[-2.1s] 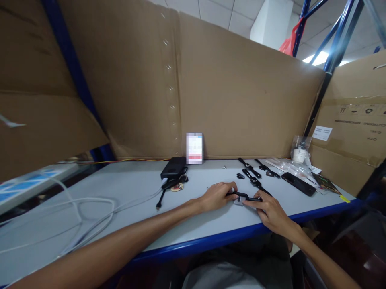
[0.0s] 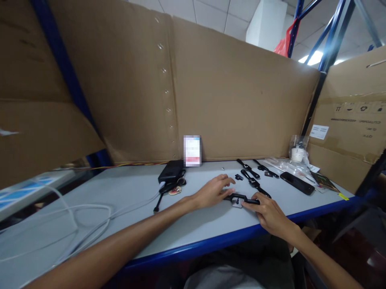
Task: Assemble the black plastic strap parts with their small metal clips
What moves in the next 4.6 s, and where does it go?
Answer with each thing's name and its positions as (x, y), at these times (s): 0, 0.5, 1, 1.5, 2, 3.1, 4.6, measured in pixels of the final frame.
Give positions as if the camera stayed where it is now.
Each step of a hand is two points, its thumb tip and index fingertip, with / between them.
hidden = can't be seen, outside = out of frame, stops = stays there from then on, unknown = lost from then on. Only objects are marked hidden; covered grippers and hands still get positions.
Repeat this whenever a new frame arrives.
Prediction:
small black plastic clip: (239, 177) (238, 176) (238, 191) (237, 195) (238, 197) (239, 196) (243, 197)
left hand: (233, 188)/(234, 185) (236, 177)/(238, 176) (236, 190)/(240, 192) (239, 198)/(239, 195) (238, 194)/(237, 197) (227, 176)/(229, 176) (236, 196)/(239, 200)

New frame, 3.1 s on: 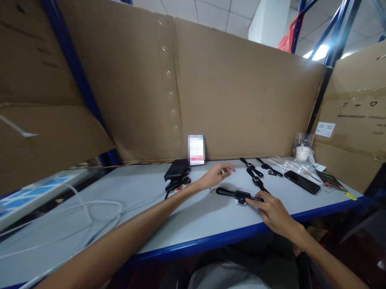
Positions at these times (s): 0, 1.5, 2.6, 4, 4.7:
left hand: (230, 174)/(233, 175) (239, 194)/(242, 198) (240, 195)/(242, 199) (244, 193)/(249, 195) (241, 196)/(246, 194)

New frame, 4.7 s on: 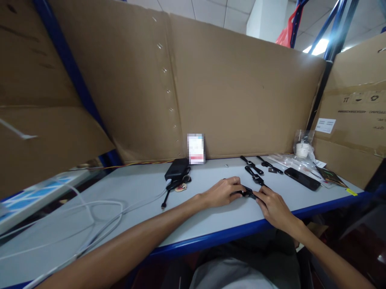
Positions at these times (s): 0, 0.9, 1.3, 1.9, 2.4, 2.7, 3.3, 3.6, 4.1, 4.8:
left hand: (241, 195)/(246, 193) (235, 190)/(243, 196) (235, 188)/(246, 190) (248, 196)/(248, 187) (234, 186)/(241, 187) (240, 188)/(242, 189) (245, 201)/(248, 189) (245, 199)/(247, 189) (243, 194)/(246, 190) (246, 188)/(246, 195)

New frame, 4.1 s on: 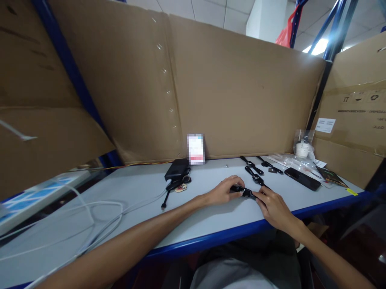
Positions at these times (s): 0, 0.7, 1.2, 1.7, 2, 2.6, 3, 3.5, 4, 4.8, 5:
black plastic strap: (247, 193) (246, 193) (246, 192) (245, 192) (245, 192) (246, 193) (245, 190) (243, 189) (246, 184) (258, 176) (258, 176)
black plastic strap: (269, 165) (269, 165) (269, 165) (269, 165) (269, 165) (269, 165) (269, 165) (269, 165) (273, 168) (286, 171) (287, 170)
left hand: (243, 194)/(246, 190) (246, 188)/(246, 195) (244, 182)/(243, 194) (244, 182)/(246, 191) (246, 186)/(245, 190) (246, 193)/(247, 193) (238, 186)/(246, 184) (246, 196)/(249, 199) (249, 199)/(253, 191) (276, 178)/(268, 165) (276, 178)/(268, 172)
right hand: (259, 198)/(250, 194) (259, 198)/(250, 194) (259, 198)/(250, 193) (258, 198)/(250, 193) (259, 198)/(250, 193) (259, 198)/(250, 195) (255, 200)/(250, 194) (276, 176)/(277, 166) (278, 177)/(280, 176) (286, 179)/(287, 176) (286, 180)/(287, 175)

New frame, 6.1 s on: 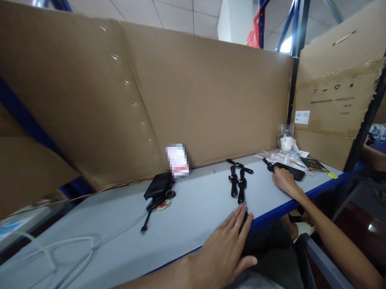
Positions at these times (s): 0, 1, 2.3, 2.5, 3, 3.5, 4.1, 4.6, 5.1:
black plastic strap: (271, 167) (241, 182) (231, 187) (228, 190) (229, 192) (228, 191) (228, 191) (228, 196) (226, 195)
metal clip plate: hidden hidden (187, 200) (184, 206) (203, 201) (208, 202) (204, 205) (220, 181) (228, 195)
small black plastic clip: hidden (193, 190) (201, 192) (201, 192) (201, 192) (201, 192) (201, 192) (201, 192) hidden
left hand: (258, 263)/(257, 216) (199, 202)/(201, 190) (185, 207)/(187, 196) (191, 206)/(193, 202) (203, 201)/(207, 199) (211, 196)/(213, 195) (208, 207)/(213, 200) (218, 179)/(217, 181) (226, 189)/(227, 192)
right hand: (275, 174)/(276, 173) (264, 201)/(258, 195) (245, 196)/(243, 191) (245, 196)/(240, 190) (245, 196)/(239, 192) (245, 196)/(239, 191) (245, 196)/(239, 192) (249, 196)/(240, 196) (250, 196)/(234, 191)

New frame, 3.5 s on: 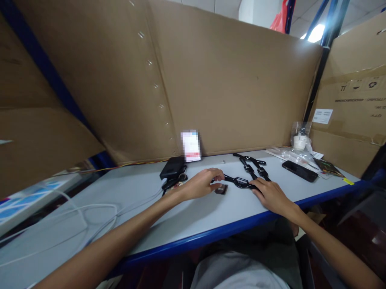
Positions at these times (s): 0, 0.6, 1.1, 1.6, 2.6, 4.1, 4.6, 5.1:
metal clip plate: (221, 189) (217, 192) (232, 172) (238, 186) (238, 191) stops
small black plastic clip: (212, 179) (212, 179) (212, 179) hidden hidden hidden hidden (233, 184)
left hand: (222, 185)/(223, 184) (218, 194)/(223, 189) (230, 170)/(229, 171) (237, 180)/(237, 184) (239, 193)/(238, 190) (232, 181)/(229, 182) (237, 186)/(234, 186) (238, 193)/(242, 180)
right hand: (254, 189)/(249, 184) (254, 189)/(248, 185) (258, 190)/(249, 188) (259, 190)/(244, 183) (258, 194)/(241, 189) stops

